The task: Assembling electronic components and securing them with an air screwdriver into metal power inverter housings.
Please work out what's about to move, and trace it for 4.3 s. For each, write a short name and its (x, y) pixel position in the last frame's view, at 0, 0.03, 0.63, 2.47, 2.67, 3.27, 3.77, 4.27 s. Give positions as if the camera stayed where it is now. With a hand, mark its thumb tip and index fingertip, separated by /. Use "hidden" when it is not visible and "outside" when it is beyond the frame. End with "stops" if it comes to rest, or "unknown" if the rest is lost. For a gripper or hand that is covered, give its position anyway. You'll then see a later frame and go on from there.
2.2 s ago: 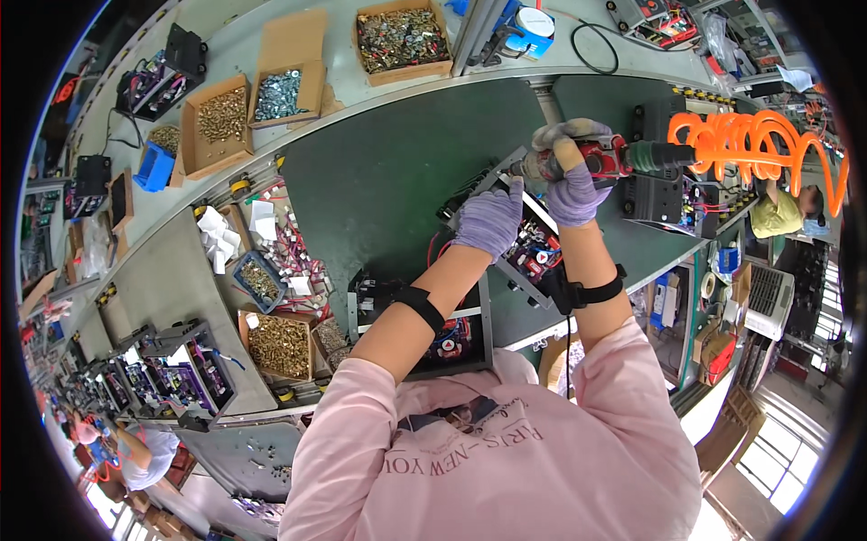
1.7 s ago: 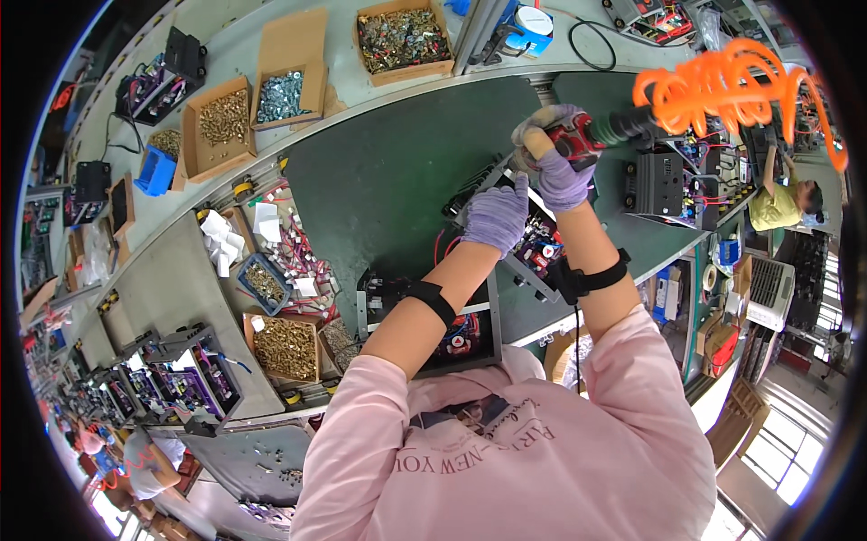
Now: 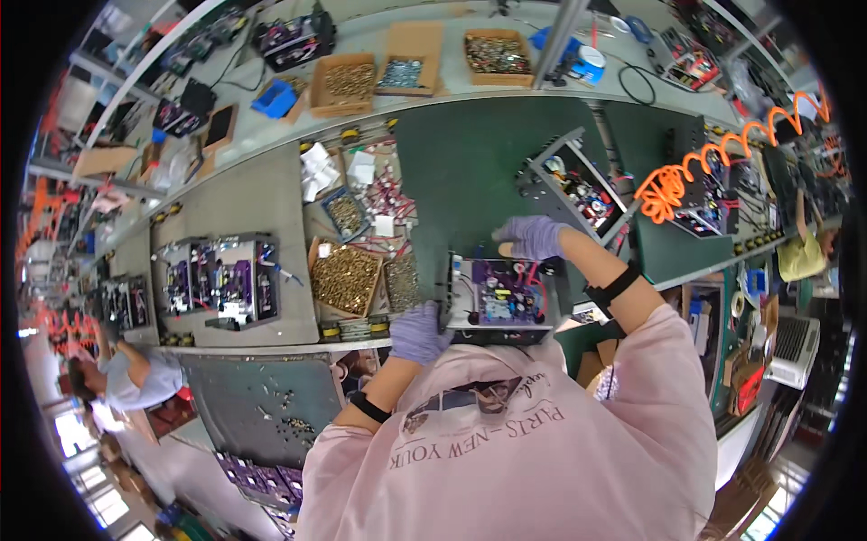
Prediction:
red air screwdriver with orange coiled hose: (616, 238) (616, 238) (616, 238) (616, 238) (616, 238) (616, 238) (598, 241) (589, 260)
metal inverter housing with purple circuit board: (577, 187) (577, 187) (577, 187) (535, 186) (550, 187) (531, 152) stops
metal inverter housing with purple circuit board: (501, 295) (499, 298) (483, 246) (480, 258) stops
left hand: (440, 320)/(421, 303) (442, 326)/(425, 309) (429, 324)/(421, 317) (392, 280)/(396, 273) (391, 280)/(395, 275) (391, 281)/(394, 270) (396, 280)/(406, 272) (431, 281)/(440, 285)
right hand: (503, 231)/(500, 217) (498, 244)/(497, 234) (496, 279)/(507, 254) (545, 156)/(551, 156) (557, 161)/(556, 153) (596, 184)/(607, 180) (590, 256)/(603, 242) (590, 248)/(588, 224)

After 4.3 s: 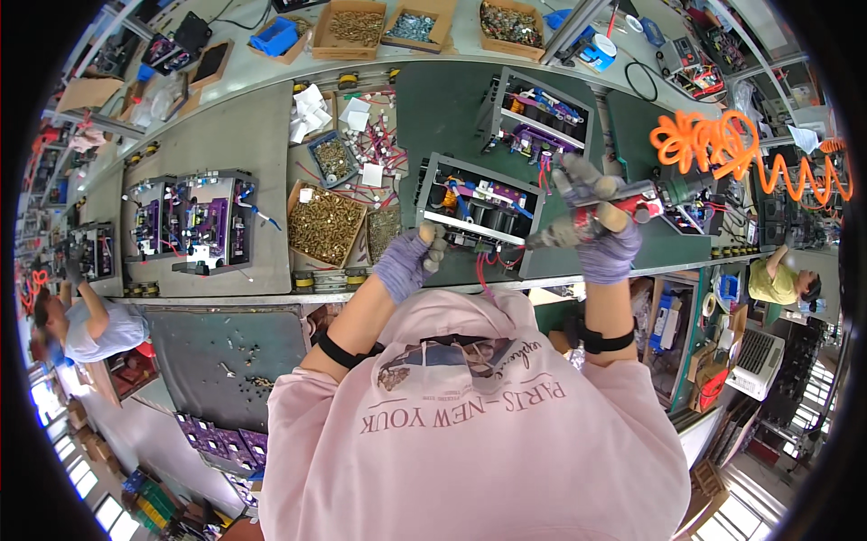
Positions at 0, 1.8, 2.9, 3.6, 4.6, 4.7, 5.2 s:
red air screwdriver with orange coiled hose: (607, 216) (457, 180) (468, 172) (540, 160) (589, 90) (590, 78) (557, 57)
left hand: (427, 227)/(434, 234) (441, 222)/(419, 184) (412, 200)/(416, 192) (433, 184)/(441, 195) (468, 152)/(469, 155) (493, 147)/(476, 143) (506, 134)/(483, 107)
right hand: (606, 207)/(605, 185) (439, 183)/(454, 163) (460, 180)/(475, 151) (526, 170)/(540, 141) (575, 107)/(587, 92) (575, 93)/(585, 81) (536, 75)/(549, 63)

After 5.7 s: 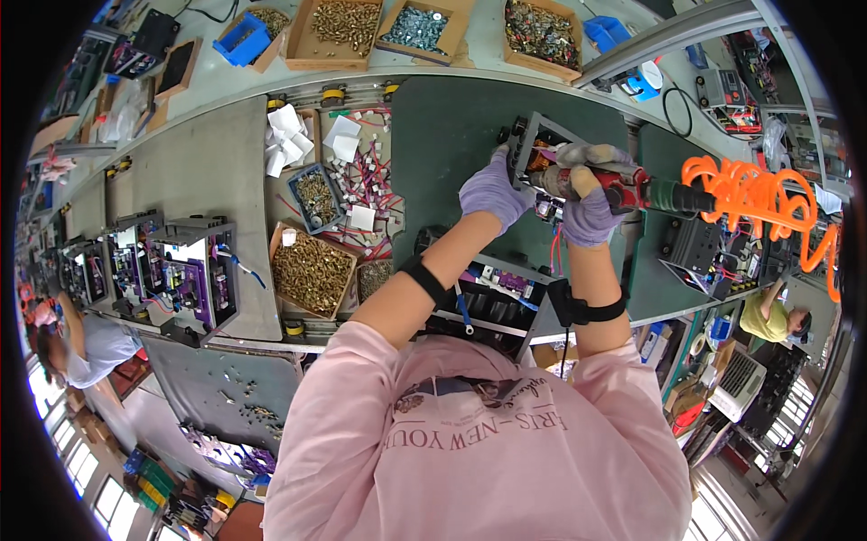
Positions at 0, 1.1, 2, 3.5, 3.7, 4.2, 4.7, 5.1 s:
red air screwdriver with orange coiled hose: (612, 187) (633, 210) (637, 204) (614, 179) (616, 176) (594, 170) (608, 186) (608, 301)
left hand: (524, 192)/(501, 150) (514, 191)/(508, 177) (514, 192)/(511, 177) (523, 194)/(494, 144) (522, 190)/(497, 147) (524, 183)/(499, 145) (416, 179)/(417, 176) (378, 265)/(377, 258)
right hand: (573, 171)/(598, 155) (607, 194)/(627, 173) (620, 190)/(636, 171) (581, 158)/(603, 146) (579, 154)/(600, 143) (542, 157)/(566, 140) (571, 171)/(592, 151) (585, 284)/(608, 267)

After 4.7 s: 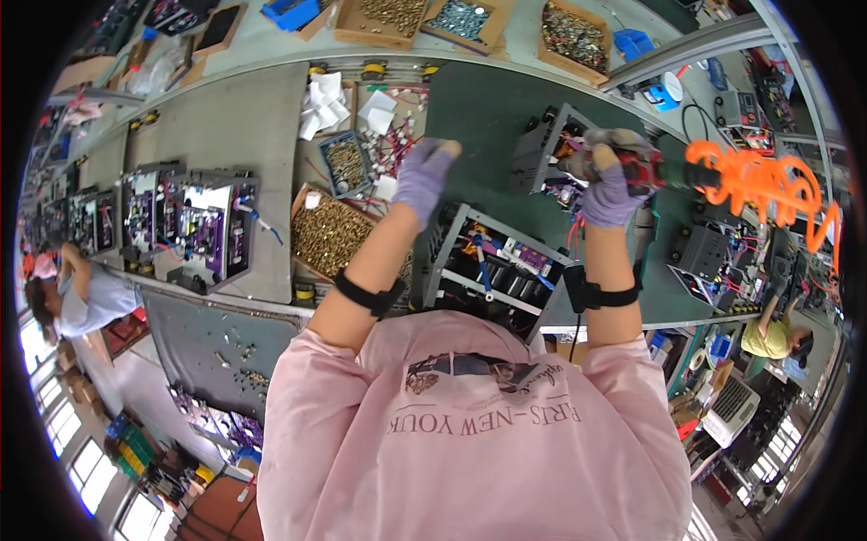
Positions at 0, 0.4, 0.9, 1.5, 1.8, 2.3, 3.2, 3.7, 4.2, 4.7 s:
red air screwdriver with orange coiled hose: (633, 166) (629, 271) (618, 332) (608, 347) (607, 351) (630, 401) (637, 400) (644, 402) (645, 402) (652, 387)
left hand: (452, 147)/(452, 146) (396, 239)/(395, 233) (356, 241)/(337, 214) (330, 218)/(334, 210) (326, 217)/(335, 216) (487, 308)/(503, 284) (522, 310)/(523, 301) (532, 293)/(532, 301) (541, 298)/(543, 298) (532, 273)/(531, 253)
right hand: (601, 149)/(620, 135) (608, 253)/(631, 237) (599, 314)/(620, 302) (589, 328)/(613, 316) (590, 332)/(613, 319) (628, 393)/(651, 378) (637, 399)/(658, 381) (643, 398)/(662, 384) (640, 397)/(659, 382) (658, 380)/(670, 371)

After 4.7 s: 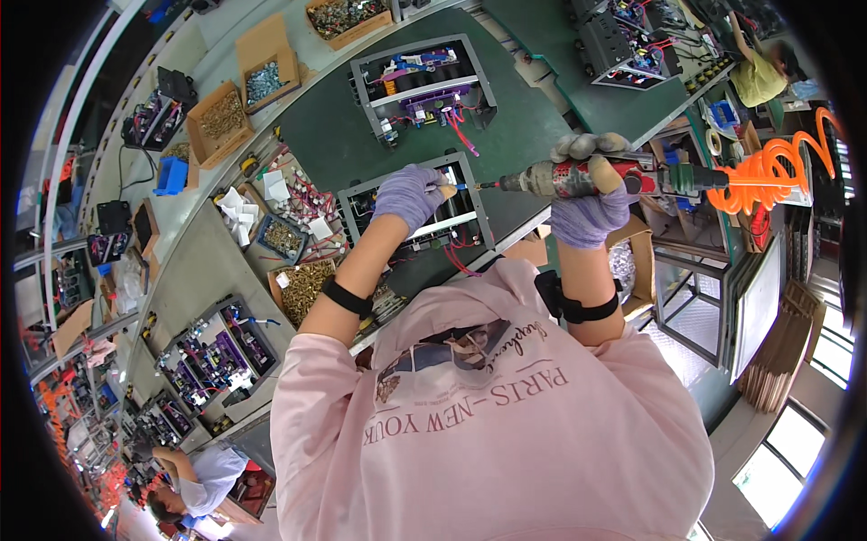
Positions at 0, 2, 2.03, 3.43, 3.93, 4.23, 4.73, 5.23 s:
red air screwdriver with orange coiled hose: (603, 179) (504, 144) (502, 144) (475, 150) (490, 158) (484, 158) (518, 165) (517, 176)
left hand: (448, 192)/(438, 179) (411, 194)/(390, 196) (410, 194)/(390, 197) (391, 187)/(382, 170) (393, 184)/(381, 170) (399, 179)/(383, 166) (396, 198)/(410, 186) (389, 217)/(406, 202)
right hand: (600, 165)/(607, 146) (462, 150)/(475, 130) (459, 152)/(471, 131) (431, 162)/(439, 141) (444, 169)/(454, 148) (440, 166)/(451, 144) (482, 158)/(495, 127) (488, 172)/(503, 131)

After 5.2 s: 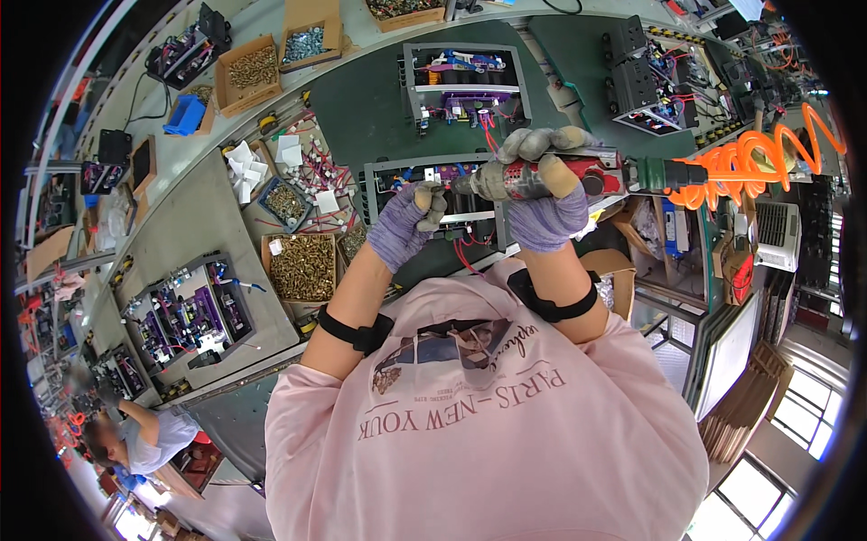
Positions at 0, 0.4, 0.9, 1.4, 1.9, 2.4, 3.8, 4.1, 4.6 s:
red air screwdriver with orange coiled hose: (569, 176) (566, 176) (577, 173) (567, 168) (535, 160) (516, 155) (496, 157) (546, 149) (609, 117)
metal inverter housing with purple circuit board: (433, 202) (433, 202) (433, 202) (434, 202) (436, 201) (438, 203) (435, 205) (426, 221) (426, 221)
left hand: (417, 197)/(434, 188) (430, 198)/(440, 192) (401, 194)/(405, 181) (419, 172)/(412, 167) (433, 180)/(425, 179) (424, 184)/(414, 161) (424, 171)/(414, 156) (402, 175)/(398, 163) (457, 142)/(469, 145)
right hand: (545, 166)/(565, 135) (538, 172)/(556, 141) (554, 159)/(570, 139) (539, 155)/(556, 138) (495, 153)/(512, 134) (477, 149)/(495, 133) (453, 159)/(470, 136) (505, 146)/(522, 122) (587, 107)/(596, 88)

